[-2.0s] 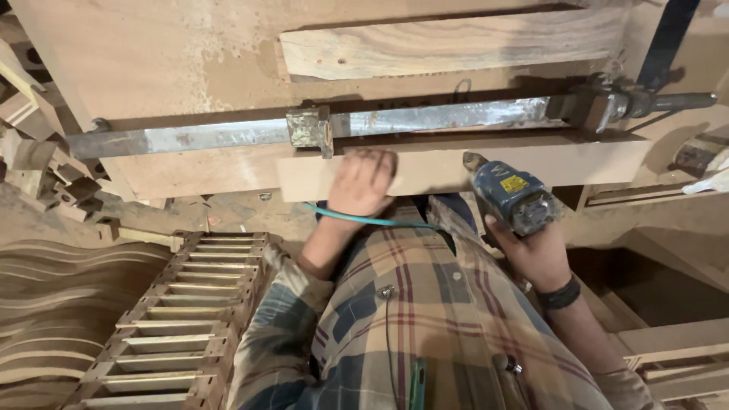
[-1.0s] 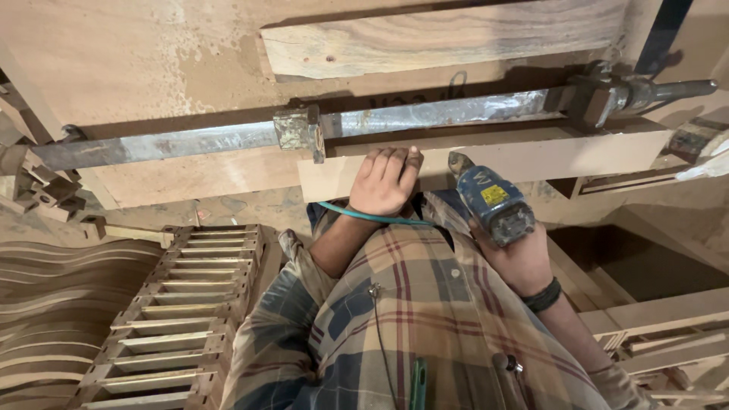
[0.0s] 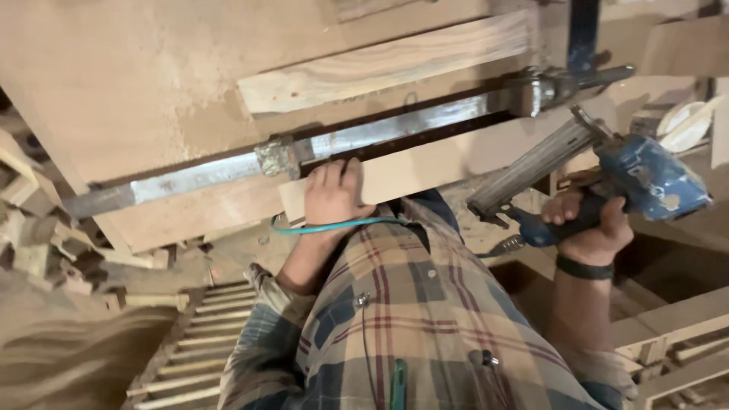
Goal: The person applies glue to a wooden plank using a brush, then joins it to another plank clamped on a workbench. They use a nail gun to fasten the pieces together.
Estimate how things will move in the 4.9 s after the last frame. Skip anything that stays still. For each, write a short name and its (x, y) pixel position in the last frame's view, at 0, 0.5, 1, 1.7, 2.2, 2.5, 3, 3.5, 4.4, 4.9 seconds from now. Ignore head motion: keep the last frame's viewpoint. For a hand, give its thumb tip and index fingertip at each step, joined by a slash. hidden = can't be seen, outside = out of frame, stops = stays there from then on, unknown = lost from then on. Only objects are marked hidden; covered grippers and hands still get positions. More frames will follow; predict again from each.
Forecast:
blue pneumatic nail gun: (604, 182) (593, 166) (534, 167) (568, 173) (584, 186) (601, 191) (609, 231) (597, 267) (579, 320) (544, 338)
left hand: (370, 200)/(355, 157) (363, 190)/(360, 150) (357, 173)/(361, 151) (352, 249)/(343, 222) (535, 223)/(546, 205) (545, 212)/(540, 209) (596, 5)/outside outside outside outside
right hand: (627, 205)/(577, 188) (616, 184)/(581, 159) (556, 172)/(528, 167) (592, 182)/(560, 162) (610, 189)/(577, 184) (625, 193)/(598, 195) (637, 241)/(617, 226) (611, 318)/(589, 308) (598, 310)/(575, 302) (569, 330)/(544, 319)

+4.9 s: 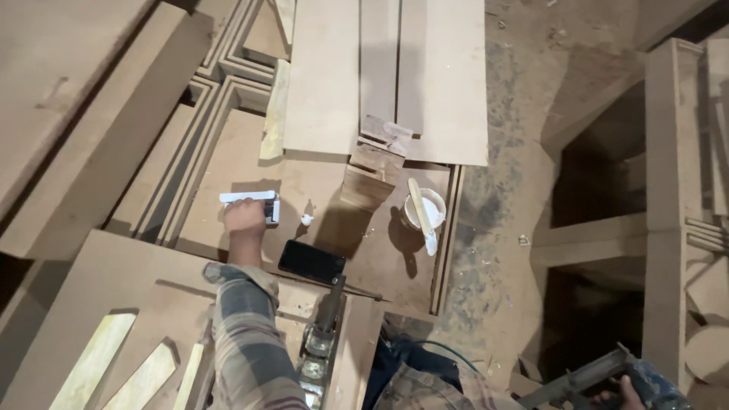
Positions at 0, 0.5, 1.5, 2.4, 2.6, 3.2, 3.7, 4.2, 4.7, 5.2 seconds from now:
blue pneumatic nail gun: (621, 382) (537, 298) (475, 398) outside outside (414, 339) (390, 356) (401, 360) (407, 366) (409, 402)
strip of nails: hidden (436, 281) outside hidden hidden hidden hidden hidden hidden hidden
left hand: (263, 202)/(263, 204) (433, 287)/(423, 280) outside outside outside outside outside outside outside outside
right hand: (619, 350)/(598, 358) (528, 314)/(518, 304) (471, 406)/(460, 402) outside outside (426, 362)/(421, 345) (400, 382)/(395, 364) (407, 386)/(405, 368) (413, 392)/(412, 374) outside/(409, 400)

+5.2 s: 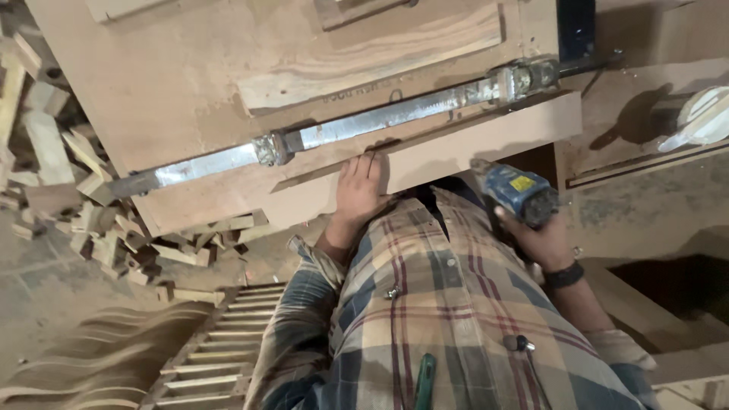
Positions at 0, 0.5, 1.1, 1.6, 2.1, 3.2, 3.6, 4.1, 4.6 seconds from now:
blue pneumatic nail gun: (518, 194) (506, 173) (501, 173) (475, 171) (440, 181) (435, 179) (435, 177) (457, 176) (485, 150)
long smooth tan plank: (427, 158) (426, 164) (423, 161) (412, 163) (403, 165) (401, 168) (396, 171) hidden hidden
left hand: (389, 195)/(379, 152) (392, 201)/(385, 158) (392, 198)/(386, 156) (392, 187)/(385, 155) (391, 190)/(385, 155) (346, 210)/(329, 177) (343, 213)/(327, 177) (295, 200)/(290, 179) (295, 198)/(291, 176)
right hand: (501, 213)/(512, 193) (490, 187)/(499, 170) (485, 191)/(492, 172) (460, 194)/(467, 171) (431, 203)/(439, 185) (423, 205)/(433, 189) (422, 199)/(429, 178) (443, 191)/(460, 180) (472, 166)/(479, 154)

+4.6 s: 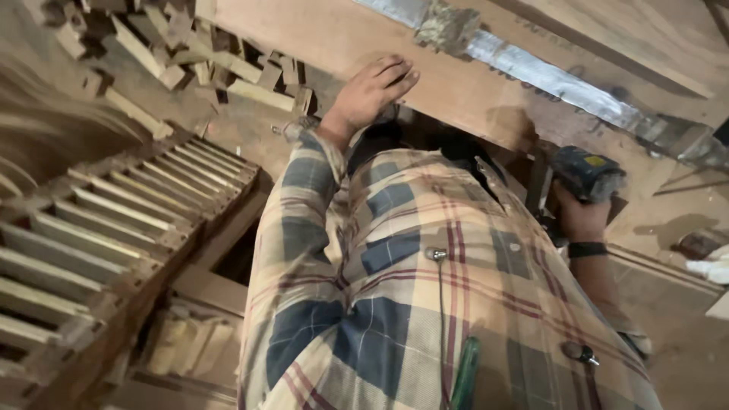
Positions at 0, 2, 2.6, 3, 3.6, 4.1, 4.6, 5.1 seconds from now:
blue pneumatic nail gun: (579, 179) (645, 162) (572, 201) (525, 190) (440, 167) (532, 204) (634, 223) (643, 194)
long smooth tan plank: hidden (434, 114) (432, 215) (571, 363) (561, 303) (505, 308) (486, 162) (499, 135)
left hand: (399, 98)/(418, 72) (436, 115)/(429, 111) (443, 228)/(440, 224) (545, 395)/(517, 404) outside/(488, 407) outside (276, 69)/(271, 63) (347, 47)/(352, 36)
right hand: (558, 184)/(567, 177) (655, 119)/(656, 119) (557, 206)/(562, 189) (518, 208)/(527, 204) (438, 182)/(440, 174) (527, 204)/(520, 201) (606, 219)/(614, 215) (628, 185)/(646, 178)

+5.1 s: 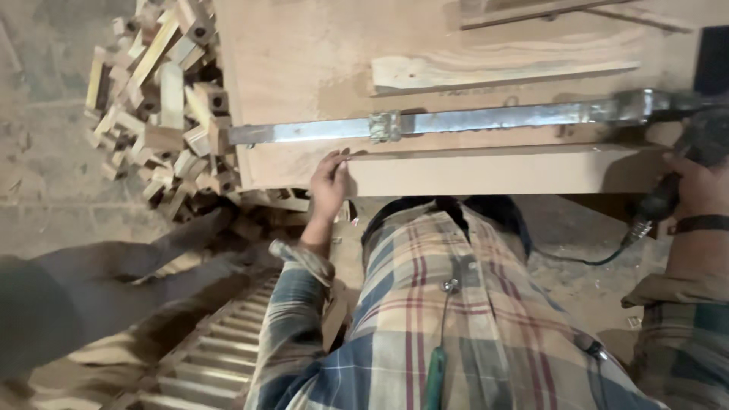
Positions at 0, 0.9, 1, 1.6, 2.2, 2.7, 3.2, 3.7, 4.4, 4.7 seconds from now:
blue pneumatic nail gun: (689, 159) (708, 192) (690, 202) (490, 194) (492, 205) (453, 201) (444, 191) (441, 191) (415, 191) (399, 191)
long smooth tan plank: (496, 172) (498, 157) (491, 158) (466, 164) (468, 150) (460, 150) (451, 145) (441, 148) (438, 151) (433, 149)
left hand: (343, 164)/(345, 156) (359, 185)/(364, 140) (360, 185)/(365, 140) (368, 180)/(376, 154) (365, 172)/(369, 154) (362, 168)/(367, 150) (365, 164)/(368, 147) (346, 171)/(350, 152) stops
right hand: (666, 158)/(681, 143) (686, 186)/(687, 185) (674, 203)/(677, 203) (470, 203)/(474, 207) (469, 214)/(479, 205) (430, 219)/(441, 206) (421, 209)/(431, 196) (420, 206)/(432, 196) (397, 211)/(408, 194) (387, 214)/(398, 202)

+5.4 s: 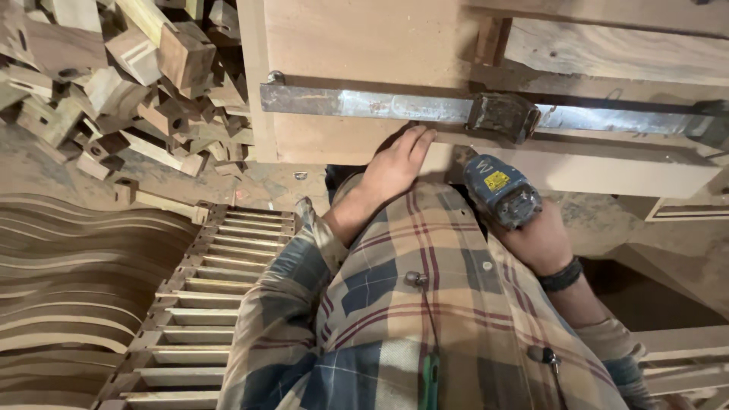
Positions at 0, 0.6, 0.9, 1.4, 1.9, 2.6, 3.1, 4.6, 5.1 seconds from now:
blue pneumatic nail gun: (499, 192) (515, 203) (549, 242) (556, 216) (554, 209) (561, 208) (585, 210) (699, 211) (689, 211)
long smooth tan plank: (558, 169) (543, 163) (540, 169) (516, 147) (502, 146) (505, 161) (517, 151) (550, 148) (549, 153)
left hand: (421, 164)/(432, 131) (417, 171)/(424, 120) (408, 169)/(401, 128) (395, 137)/(379, 140) (367, 161)/(373, 143) (394, 160)/(410, 136) (388, 149)/(396, 131) (518, 169)/(565, 132) (516, 167)/(565, 131)
right hand: (482, 215)/(489, 193) (500, 224)/(508, 204) (547, 234)/(538, 234) (560, 205)/(551, 205) (542, 215)/(537, 220) (546, 199)/(533, 209) (578, 202)/(566, 212) (687, 213)/(681, 209) (685, 205)/(678, 210)

